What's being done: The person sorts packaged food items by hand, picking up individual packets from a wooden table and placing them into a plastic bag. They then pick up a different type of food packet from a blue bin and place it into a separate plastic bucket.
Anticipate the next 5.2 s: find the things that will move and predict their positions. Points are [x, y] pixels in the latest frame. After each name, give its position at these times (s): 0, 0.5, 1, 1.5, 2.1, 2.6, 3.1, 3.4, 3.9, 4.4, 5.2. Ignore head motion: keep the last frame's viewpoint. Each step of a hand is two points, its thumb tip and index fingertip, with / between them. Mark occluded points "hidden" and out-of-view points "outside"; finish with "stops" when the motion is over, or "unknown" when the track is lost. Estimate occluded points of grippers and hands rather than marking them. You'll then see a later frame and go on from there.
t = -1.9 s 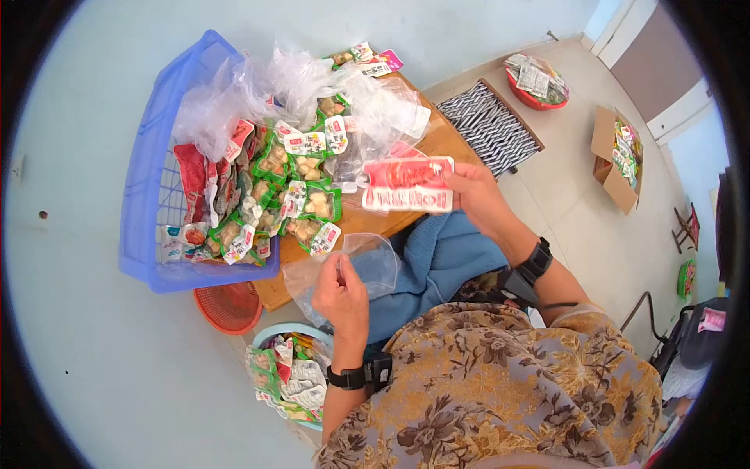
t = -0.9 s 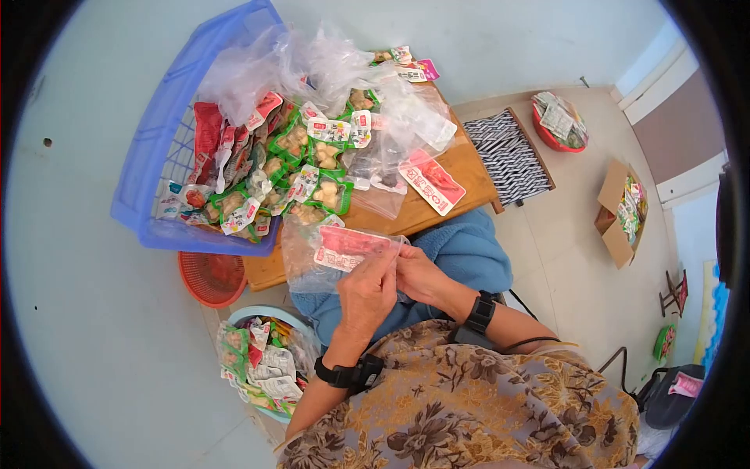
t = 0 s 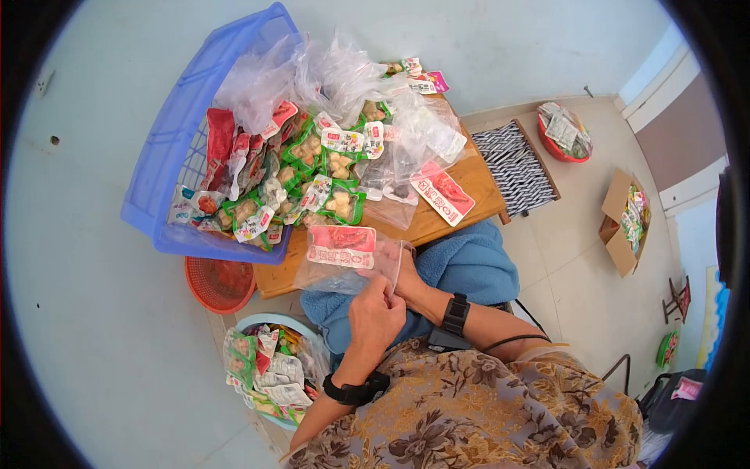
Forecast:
clear zip bag: [348, 260] [354, 254] [365, 256] [364, 257] [364, 256] [365, 257] [365, 257] [365, 257] [360, 257] [350, 257] [350, 257]
red and white snack packet: [442, 193] [442, 193] [451, 192] [446, 195] [461, 204] [483, 253] [471, 264] [457, 262] [445, 260] [397, 280] [359, 275]
left hand: [390, 292]/[385, 291] [386, 285]/[379, 285] [397, 280]/[385, 286] stops
right hand: [363, 260]/[359, 247] [392, 251]/[388, 237] [458, 209]/[474, 195] [450, 214]/[467, 199] [466, 216]/[470, 209] [482, 237]/[478, 232] [472, 256]/[466, 247] [457, 266]/[455, 259] [460, 272]/[457, 257] [422, 268]/[415, 252] [406, 249]/[400, 244]

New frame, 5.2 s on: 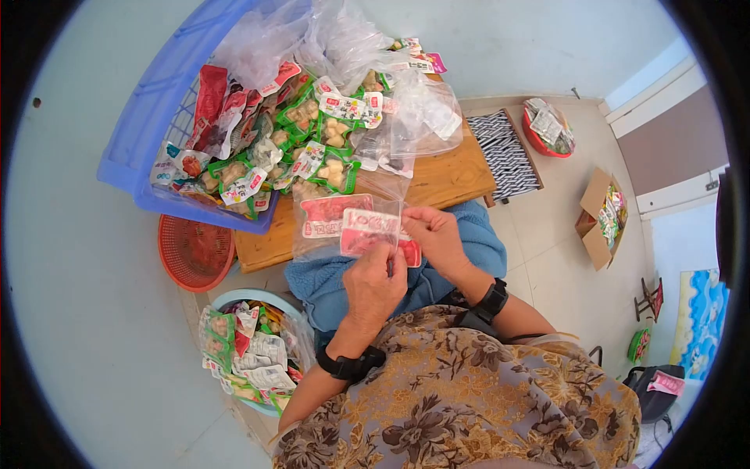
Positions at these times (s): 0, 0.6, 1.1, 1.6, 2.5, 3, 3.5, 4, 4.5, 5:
clear zip bag: [347, 226] [349, 234] [348, 237] [357, 234] [351, 224] [350, 222] [354, 220] [369, 228] stops
red and white snack packet: [332, 215] [340, 216] [341, 217] [345, 213] [334, 205] [332, 206] [330, 205] [360, 199] stops
red and white snack packet: [377, 237] [341, 247] [327, 249] [347, 248] [343, 249] [345, 251] [345, 252] [363, 249] stops
left hand: [397, 250]/[390, 257] [402, 253]/[393, 262] [404, 254]/[397, 260] [337, 239]/[322, 221] [335, 251]/[324, 230] [334, 250]/[321, 230] [332, 248]/[318, 229] [262, 128]/[244, 95] [251, 95]/[241, 99] [219, 92]/[216, 77]
right hand: [405, 221]/[398, 216] [370, 249]/[360, 232] [361, 239]/[358, 242] [375, 219]/[375, 212] [358, 214]/[361, 222] [375, 217]/[370, 217] [422, 179]/[417, 176] [459, 202]/[452, 200] [476, 216]/[469, 213] [466, 214]/[457, 212]

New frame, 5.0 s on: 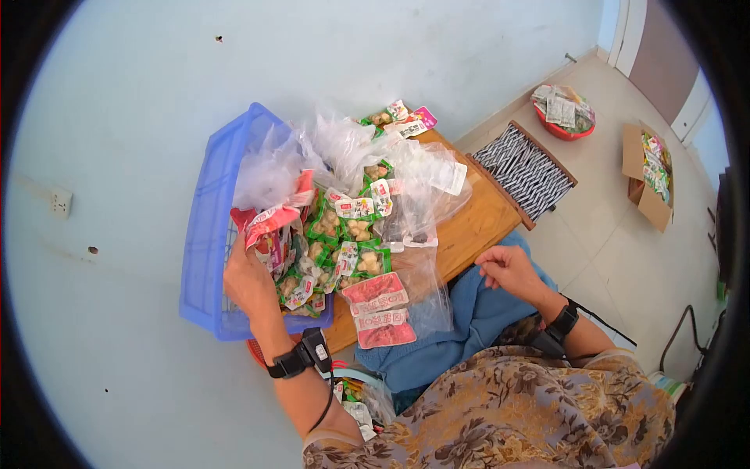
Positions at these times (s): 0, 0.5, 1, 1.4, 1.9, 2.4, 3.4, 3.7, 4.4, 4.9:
red and white snack packet: hidden [368, 232] [401, 219] [401, 231] [437, 237] [438, 251] [472, 298] [465, 292] [453, 305] [456, 310]
red and white snack packet: [260, 222] [334, 222] [370, 209] [375, 216] [402, 226] [396, 245] [391, 254] stops
pink and white snack packet: [272, 223] [380, 259] [406, 246] [420, 253] [435, 257] [419, 261] stops
left hand: [249, 248]/[242, 235] [330, 252]/[339, 251] [373, 232]/[377, 230] [362, 226]/[366, 220] [411, 257]/[414, 241] [399, 282]/[398, 260] [432, 318]/[429, 324] [429, 319]/[426, 323] [444, 317]/[430, 321] [433, 322]/[428, 329]
right hand: [485, 265]/[478, 265] [478, 263]/[471, 263] [469, 250]/[464, 245] [447, 255]/[441, 242] [460, 221]/[446, 230] [462, 246]/[453, 236] [499, 298]/[487, 287] [491, 296]/[480, 281] [481, 306]/[468, 297] [484, 310]/[478, 306]

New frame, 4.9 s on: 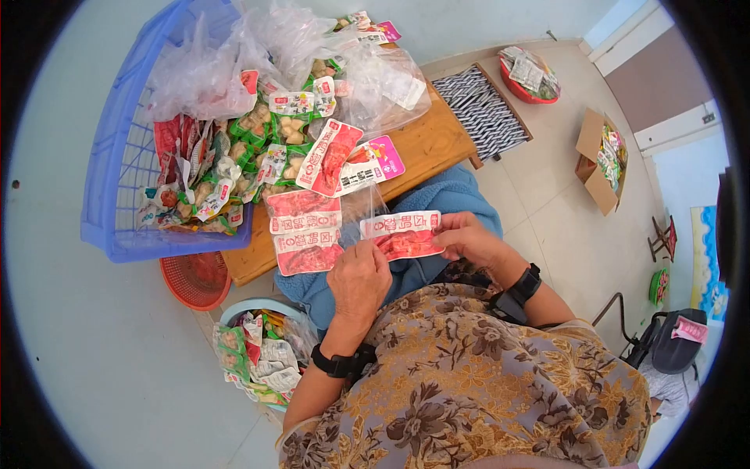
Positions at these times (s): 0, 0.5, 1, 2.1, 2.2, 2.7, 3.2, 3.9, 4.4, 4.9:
red and white snack packet: [401, 236] [377, 224] [317, 246] [307, 251] stops
red and white snack packet: [329, 157] [329, 157] [329, 157] [329, 157] [329, 157] [329, 157] [329, 157] [330, 159] [331, 163] [416, 210]
left hand: [374, 247]/[368, 254] [372, 242]/[368, 250] [374, 243]/[369, 247] [378, 244]/[376, 248] [380, 244]/[376, 250] [389, 247]/[382, 249] [386, 247]/[382, 249] [382, 248]/[378, 254] [384, 247]/[380, 253] [393, 230]/[378, 223]
right hand: [434, 239]/[426, 235] [409, 234]/[403, 230] [362, 244]/[356, 247] [340, 254]/[350, 251] [338, 254]/[350, 251] [333, 244]/[334, 242] [335, 255]/[333, 239] [356, 139]/[362, 131] [358, 139]/[360, 141] [410, 158]/[410, 155]

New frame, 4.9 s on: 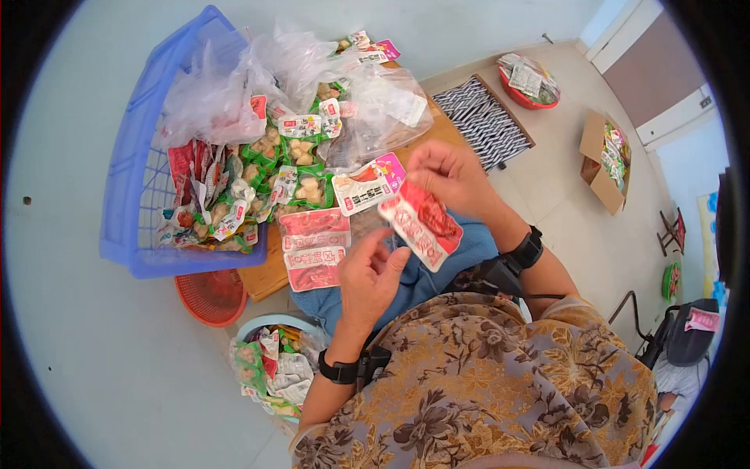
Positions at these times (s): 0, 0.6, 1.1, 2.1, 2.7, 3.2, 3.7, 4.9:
clear zip bag: [334, 244] [334, 244] [341, 241] [337, 243] [338, 243] [339, 240] [339, 240] [349, 240]
red and white snack packet: [315, 267] [315, 267] [321, 265] [319, 266] [319, 271] [321, 270] [322, 271] [341, 266]
red and white snack packet: [421, 224] [433, 226] [453, 224] [393, 236] [328, 233] [316, 235] [314, 235] [292, 234]
left hand: [401, 243]/[387, 237] [410, 231]/[426, 243] [408, 246]/[383, 238] [385, 240]/[382, 248] [391, 243]/[388, 254] [392, 244]/[389, 251] [393, 245]/[390, 248] [371, 200]/[364, 201]
right hand: [414, 175]/[414, 172] [461, 230]/[443, 224] [476, 216]/[465, 214] [419, 219]/[401, 222] [362, 232]/[350, 225] [341, 226]/[344, 229] [337, 225]/[340, 230] [396, 281]/[388, 277]

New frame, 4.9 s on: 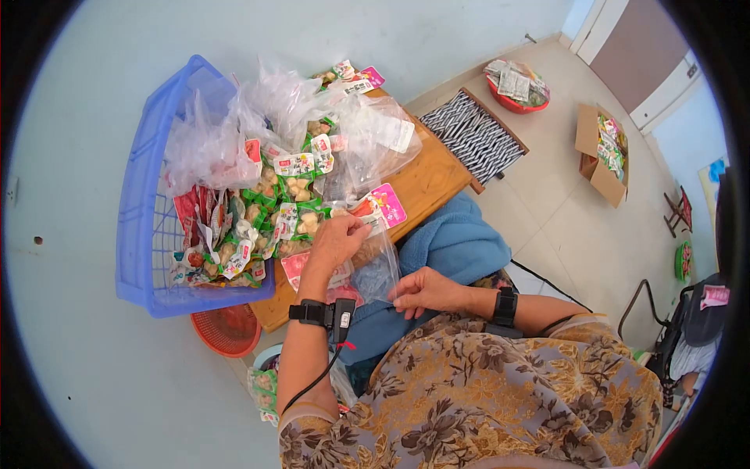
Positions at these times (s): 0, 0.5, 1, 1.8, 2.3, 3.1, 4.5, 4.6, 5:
clear zip bag: [349, 270] [351, 271] [346, 271] [332, 344] [332, 352] [340, 346] [335, 346] [338, 352] [364, 335]
left hand: [367, 230]/[361, 231] [361, 225]/[360, 227] [313, 233]/[316, 234] [299, 372]/[286, 361] [312, 385]/[304, 386] [344, 367]/[338, 366] [296, 373]/[281, 376] [299, 378]/[280, 376] [344, 360]/[335, 359]
right hand: [397, 303]/[390, 300] [396, 304]/[397, 304] [406, 293]/[415, 290] [385, 315]/[357, 310] [392, 320]/[368, 304] [369, 335]/[346, 313] [368, 327]/[364, 328] [365, 328]/[361, 330] [372, 347]/[349, 327]

